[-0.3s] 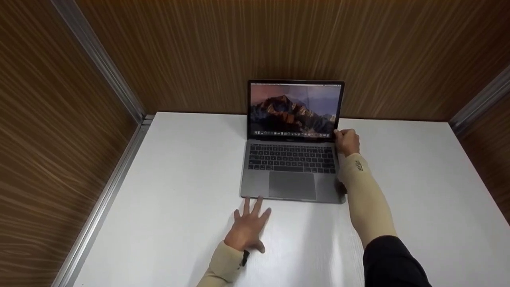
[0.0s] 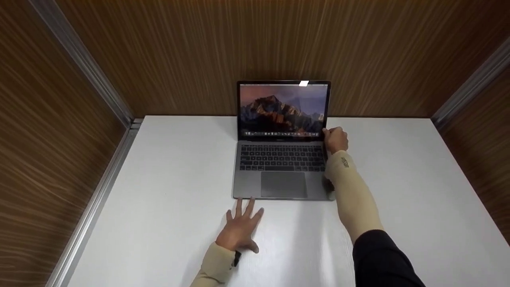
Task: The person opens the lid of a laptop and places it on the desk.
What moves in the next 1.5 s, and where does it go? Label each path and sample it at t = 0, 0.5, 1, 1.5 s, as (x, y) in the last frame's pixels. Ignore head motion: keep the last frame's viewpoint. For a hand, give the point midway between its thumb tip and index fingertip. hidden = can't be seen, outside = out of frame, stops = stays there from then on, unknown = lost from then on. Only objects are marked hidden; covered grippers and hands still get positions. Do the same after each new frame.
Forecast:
right hand: (330, 130) (331, 144) (332, 153) (332, 162)

